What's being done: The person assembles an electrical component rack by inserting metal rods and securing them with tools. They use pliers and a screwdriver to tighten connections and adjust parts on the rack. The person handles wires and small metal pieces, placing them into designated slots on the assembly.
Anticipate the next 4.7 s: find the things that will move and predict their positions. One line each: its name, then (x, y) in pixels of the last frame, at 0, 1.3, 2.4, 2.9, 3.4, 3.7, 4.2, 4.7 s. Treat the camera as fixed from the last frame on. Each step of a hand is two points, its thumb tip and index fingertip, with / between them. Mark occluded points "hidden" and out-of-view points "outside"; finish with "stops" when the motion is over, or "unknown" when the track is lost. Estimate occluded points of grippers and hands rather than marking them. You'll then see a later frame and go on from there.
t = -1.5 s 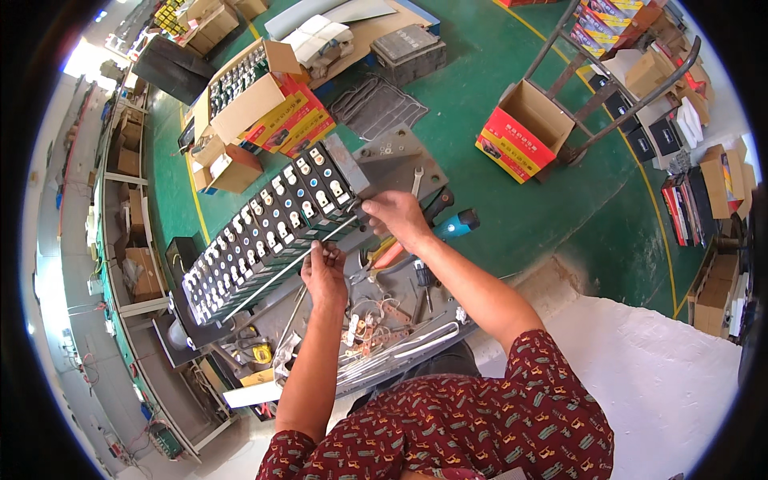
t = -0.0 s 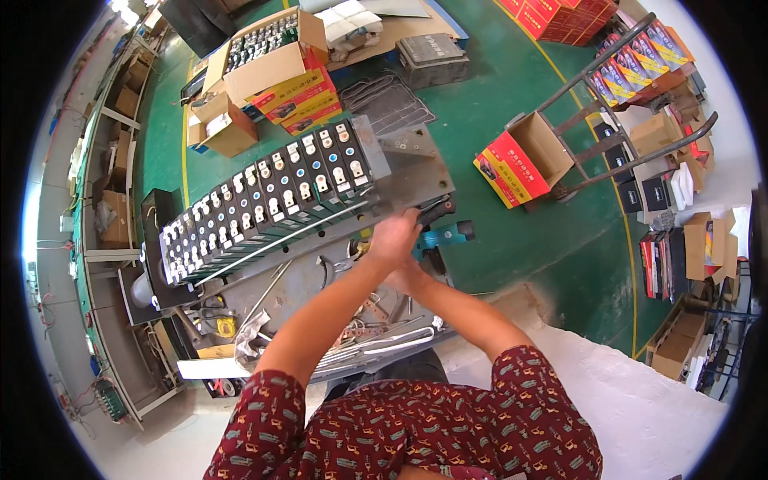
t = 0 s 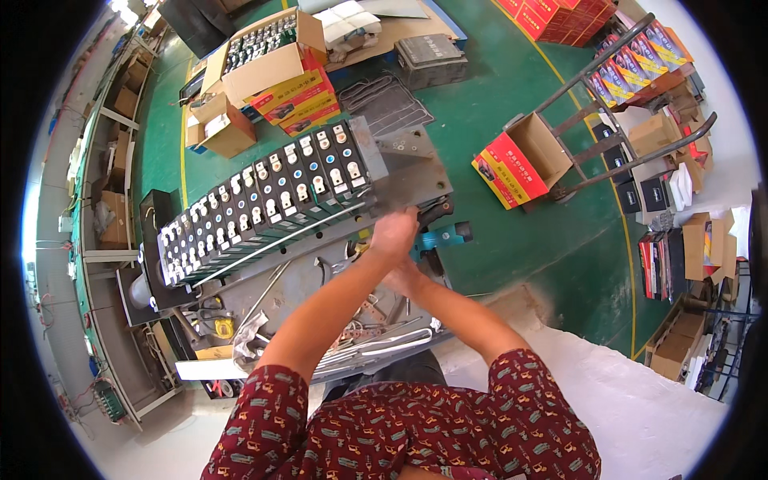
small silver wrench: hidden hidden (279, 324) (202, 358) (213, 335) (217, 334) (209, 301) (207, 291)
yellow and black pliers: (358, 250) (355, 255) (357, 325) (233, 345) (226, 325) (230, 314) (236, 303) (231, 301)
claw hammer with orange and black handle: (422, 218) (397, 240) (398, 267) stops
left hand: (413, 225)/(410, 214) (431, 226)/(423, 216) (284, 294)/(306, 299) (224, 364)/(213, 335) (226, 336)/(231, 322) (232, 336)/(241, 332) (215, 308)/(212, 290) (208, 299)/(202, 279)
right hand: (372, 265)/(365, 248) (362, 283)/(365, 263) (369, 339)/(363, 326) (268, 348)/(252, 339) (251, 333)/(251, 315) (252, 320)/(254, 303) (257, 301)/(263, 304) (254, 302)/(260, 304)

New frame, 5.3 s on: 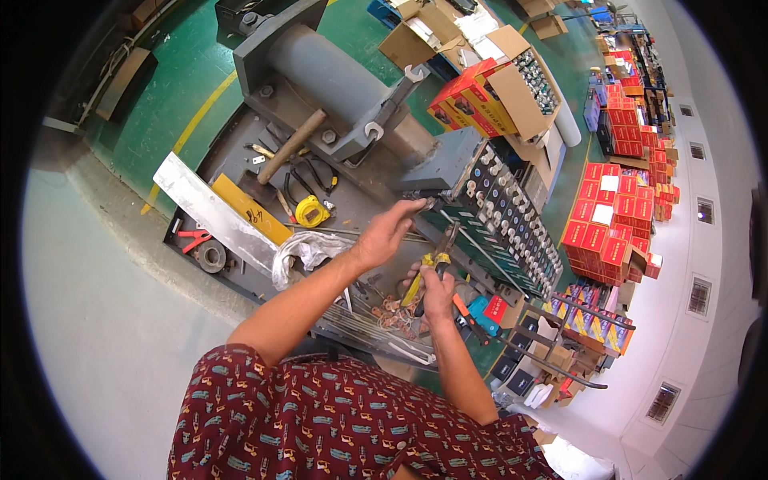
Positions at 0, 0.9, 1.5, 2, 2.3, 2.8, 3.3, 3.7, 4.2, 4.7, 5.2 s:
small silver wrench: (419, 210) (421, 210) (429, 216) (424, 212) (429, 215) (421, 212) (429, 217) (415, 219) (452, 283) (475, 324) (505, 298)
yellow and black pliers: (439, 258) (440, 259) (440, 258) (440, 258) (440, 258) (439, 260) (440, 260) (435, 259) (410, 280) (451, 322) (467, 298)
left hand: (410, 221)/(425, 200) (410, 225)/(425, 201) (426, 231)/(434, 204) (409, 234)/(422, 207) (431, 230)/(433, 203) (406, 234)/(419, 207) (427, 236)/(431, 209) (403, 245)/(413, 217) (416, 288)/(410, 269) (456, 327)/(456, 320) (463, 316)/(457, 307)
right hand: (425, 268)/(416, 266) (425, 266)/(416, 267) (426, 266)/(417, 266) (426, 266)/(417, 267) (426, 266)/(417, 267) (426, 267)/(417, 268) (426, 267)/(417, 267) (421, 268)/(413, 268) (404, 308)/(412, 294) (482, 323)/(475, 315) (504, 305)/(504, 292)

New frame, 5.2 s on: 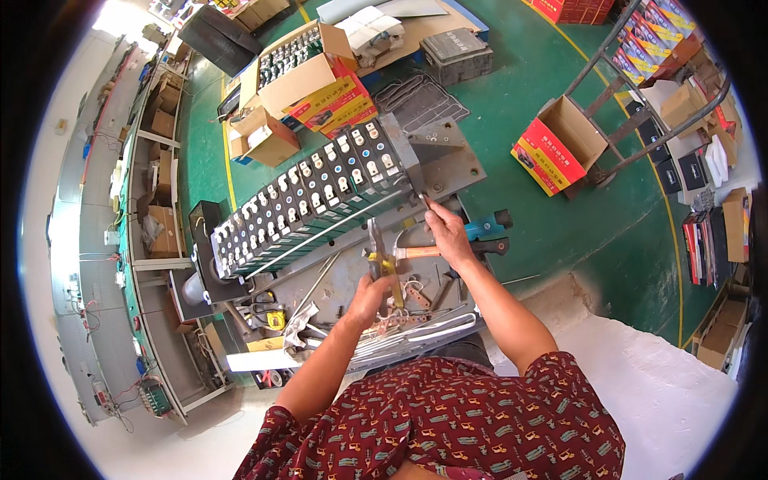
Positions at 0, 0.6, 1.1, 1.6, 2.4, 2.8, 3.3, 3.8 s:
small silver wrench: (426, 204) (411, 198) (406, 194) (404, 203) (403, 199) (406, 198) (423, 205) (406, 201)
yellow and black pliers: (380, 260) (369, 248) (361, 249) (363, 249) (354, 255) (360, 249) (355, 252) (354, 256)
left hand: (392, 278)/(393, 271) (384, 265)/(379, 256) (374, 269)/(372, 261) (376, 265)/(377, 265) (365, 274)/(365, 262) (372, 264)/(374, 262) (367, 271)/(367, 262) (365, 272)/(365, 264)
right hand: (427, 213)/(423, 198) (418, 212)/(412, 197) (414, 203)/(404, 192) (408, 214)/(402, 206) (411, 207)/(402, 195) (410, 209)/(401, 204) (429, 215)/(422, 200) (412, 211)/(401, 197)

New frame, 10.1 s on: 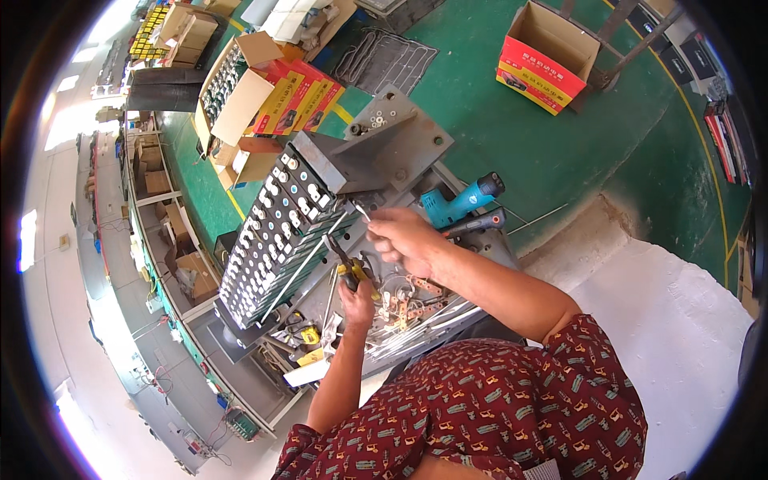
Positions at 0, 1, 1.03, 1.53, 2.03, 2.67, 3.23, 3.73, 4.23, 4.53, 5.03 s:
small silver wrench: (364, 215) (375, 218) (373, 216) (361, 208) (395, 266) (354, 311) (315, 334) (319, 337) (292, 319) (282, 316) (277, 317)
yellow and black pliers: (348, 268) (348, 270) (348, 270) (347, 268) (352, 264) (357, 308) (312, 326) (313, 314) (316, 305) (318, 302) (320, 298)
left hand: (363, 282)/(362, 272) (363, 282)/(364, 273) (364, 282)/(364, 273) (363, 282)/(363, 269) (370, 281)/(368, 269) (371, 334)/(363, 305) (315, 335)/(325, 321) (322, 343)/(333, 340) (292, 328)/(297, 316) (286, 326)/(287, 312) (279, 325)/(278, 312)
right hand: (371, 223)/(369, 227) (375, 227)/(373, 230) (375, 227)/(372, 229) (366, 216)/(364, 216) (399, 267)/(398, 268) (355, 314)/(358, 312) (316, 341)/(320, 332) (324, 334)/(321, 317) (327, 322)/(323, 306) (330, 321)/(328, 305) (332, 318)/(331, 303)

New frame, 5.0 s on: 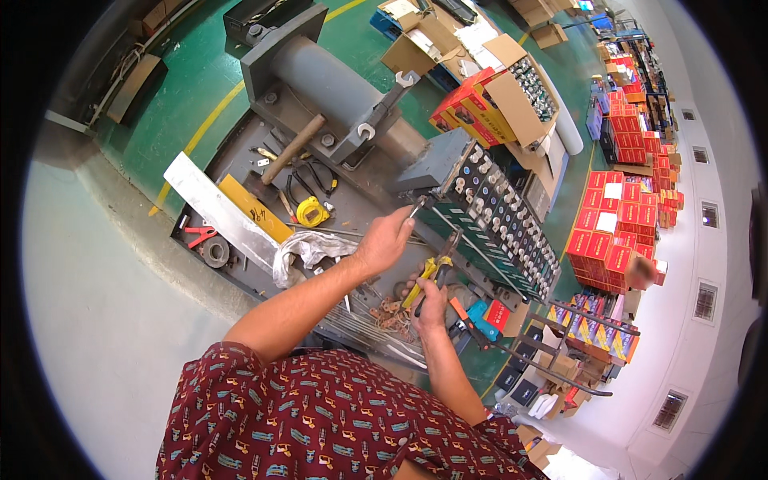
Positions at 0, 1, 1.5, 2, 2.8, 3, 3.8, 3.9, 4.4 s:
left hand: (412, 220)/(413, 207) (407, 227)/(408, 220) (414, 224)/(416, 219) (400, 232)/(405, 208) (400, 230)/(404, 204) (402, 226)/(408, 197) (416, 232)/(416, 229) (416, 228)/(415, 224) (413, 223)/(413, 214)

